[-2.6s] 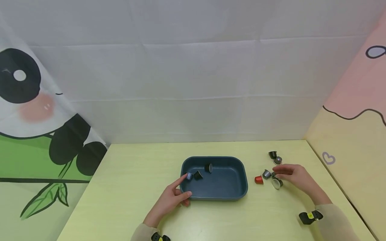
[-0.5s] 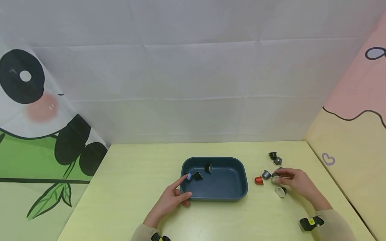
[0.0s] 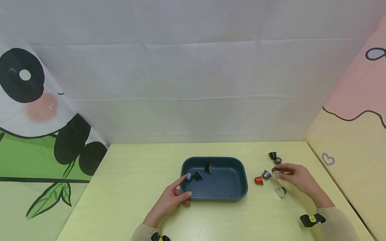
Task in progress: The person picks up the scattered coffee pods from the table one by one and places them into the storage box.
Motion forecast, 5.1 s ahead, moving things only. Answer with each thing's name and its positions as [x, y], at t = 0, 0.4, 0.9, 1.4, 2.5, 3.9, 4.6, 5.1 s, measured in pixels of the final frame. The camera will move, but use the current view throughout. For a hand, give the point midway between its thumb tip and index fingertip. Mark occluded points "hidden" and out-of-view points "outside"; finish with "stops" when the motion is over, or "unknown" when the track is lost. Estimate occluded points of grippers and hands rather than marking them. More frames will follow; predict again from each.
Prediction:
dark gray coffee pod: [276, 173] [270, 172] [259, 169] [238, 167] [209, 155] [203, 173] stops
right hand: [269, 171] [264, 170] [252, 168] [231, 165] [203, 153] [196, 172] [196, 171] [199, 162]

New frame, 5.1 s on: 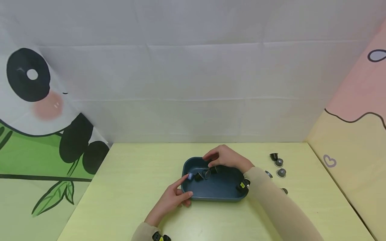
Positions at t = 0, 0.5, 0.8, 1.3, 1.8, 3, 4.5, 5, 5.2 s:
gray coffee pod with silver lid: [285, 191] [285, 191] [285, 191] [285, 191] [285, 191] [282, 191] [281, 183] [275, 176] [266, 170]
right hand: [200, 162] [213, 156] [225, 157] [243, 162] [264, 169] [274, 188] [274, 181] [267, 174] [260, 169]

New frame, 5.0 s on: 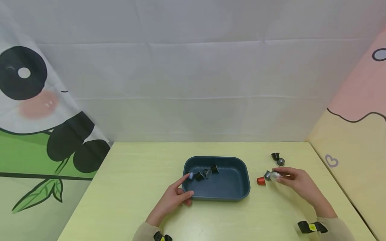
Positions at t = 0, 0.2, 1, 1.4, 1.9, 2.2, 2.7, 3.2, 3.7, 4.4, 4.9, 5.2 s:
gray coffee pod with silver lid: [276, 176] [267, 170] [245, 154] [231, 147] [221, 147] [221, 146] [219, 147] [210, 158] [210, 174] stops
right hand: [268, 174] [261, 169] [238, 154] [225, 147] [216, 146] [216, 145] [212, 146] [204, 156] [203, 172] [203, 172] [202, 170] [202, 165]

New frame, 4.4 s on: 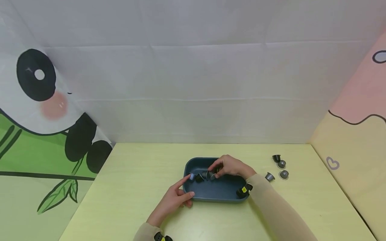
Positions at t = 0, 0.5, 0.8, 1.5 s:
right hand: [206, 174] [206, 172] [205, 167] [218, 148]

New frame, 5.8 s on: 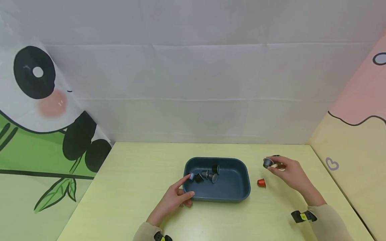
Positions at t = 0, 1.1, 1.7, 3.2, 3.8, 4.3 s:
metallic blue-gray coffee pod: [268, 163] [240, 153] [225, 143] [204, 161] [201, 167] [199, 169]
right hand: [261, 164] [233, 153] [220, 144] [198, 162] [194, 168] [193, 170]

